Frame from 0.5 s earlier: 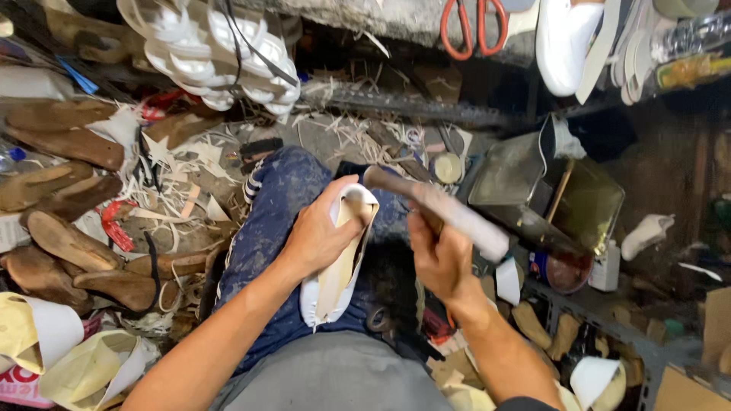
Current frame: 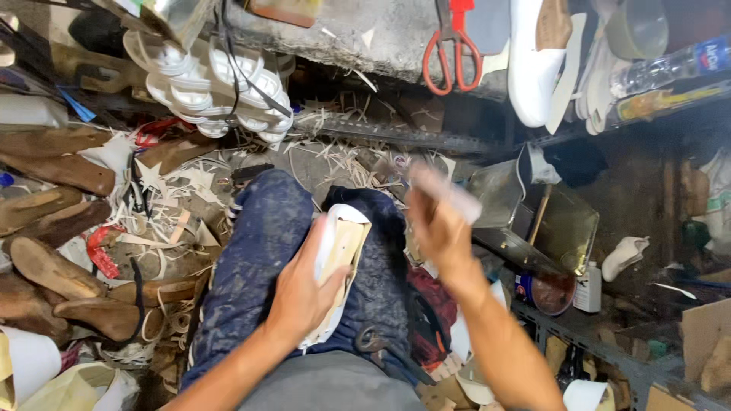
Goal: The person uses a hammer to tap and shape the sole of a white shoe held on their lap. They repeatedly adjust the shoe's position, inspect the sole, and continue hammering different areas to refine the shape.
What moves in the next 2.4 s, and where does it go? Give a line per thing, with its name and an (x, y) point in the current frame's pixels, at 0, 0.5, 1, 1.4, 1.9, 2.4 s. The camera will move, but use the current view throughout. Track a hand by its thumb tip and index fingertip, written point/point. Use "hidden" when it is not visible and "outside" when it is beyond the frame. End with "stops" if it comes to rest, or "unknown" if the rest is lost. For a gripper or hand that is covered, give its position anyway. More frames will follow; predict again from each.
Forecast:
white shoe on a wooden last: (335, 274) (322, 246) (335, 268) (331, 280) stops
hammer with wooden handle: (434, 192) (455, 47) (478, 99) stops
left hand: (344, 266)/(323, 211) (335, 298)/(334, 228) (316, 298)/(322, 261) (346, 297)/(317, 245) (337, 281)/(318, 245) (324, 292)/(316, 245)
right hand: (407, 187)/(404, 181) (442, 77)/(460, 43) (414, 254)/(414, 231) (369, 274)/(382, 224) (354, 271)/(373, 220) (353, 269)/(371, 218)

